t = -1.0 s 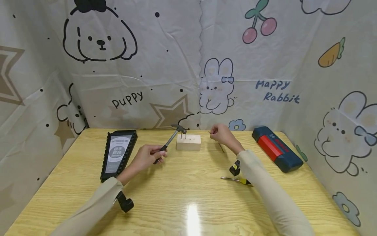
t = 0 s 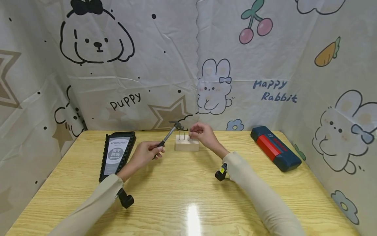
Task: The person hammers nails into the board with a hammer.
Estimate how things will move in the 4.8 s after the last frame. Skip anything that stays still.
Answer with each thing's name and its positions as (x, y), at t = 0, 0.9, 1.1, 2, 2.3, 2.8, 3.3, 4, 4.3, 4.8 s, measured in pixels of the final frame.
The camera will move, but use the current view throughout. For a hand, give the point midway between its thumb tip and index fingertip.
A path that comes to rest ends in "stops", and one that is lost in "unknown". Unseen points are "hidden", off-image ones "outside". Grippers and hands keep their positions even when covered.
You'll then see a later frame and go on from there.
left hand: (164, 146) (168, 146) (169, 145) (167, 137) (168, 140) (169, 139) (167, 140) (168, 142) (167, 138) (167, 142)

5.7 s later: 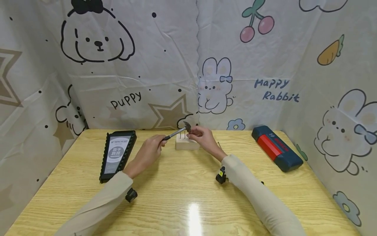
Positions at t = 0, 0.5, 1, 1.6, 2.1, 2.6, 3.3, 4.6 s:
small claw hammer with black grip: (171, 136) (171, 134) (170, 136) (170, 135) (171, 128) (172, 136) stops
right hand: (188, 134) (188, 134) (188, 134) (188, 134) (188, 134) (189, 134) (189, 133) (218, 143)

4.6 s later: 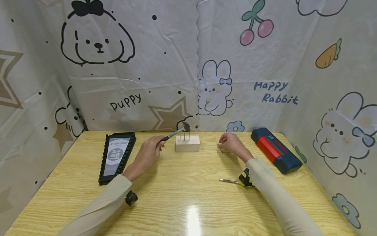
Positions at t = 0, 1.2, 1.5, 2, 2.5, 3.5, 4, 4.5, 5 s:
thin metal nail: (220, 147) (212, 141) (209, 135) (203, 129) (195, 133) (193, 136) stops
right hand: (218, 144) (211, 140) (205, 135) (198, 131) (194, 131) (191, 133) stops

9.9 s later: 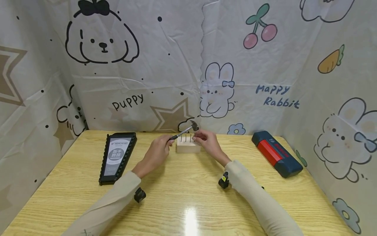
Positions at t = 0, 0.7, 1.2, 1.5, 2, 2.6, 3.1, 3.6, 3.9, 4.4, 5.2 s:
small claw hammer with black grip: (178, 134) (179, 136) (178, 137) (177, 130) (178, 138) (176, 131) (171, 134) (164, 140) (165, 144) (164, 150) (165, 152)
left hand: (174, 141) (175, 142) (174, 142) (173, 137) (174, 143) (176, 137) (172, 140) (167, 145) (167, 149) (164, 154) (166, 154)

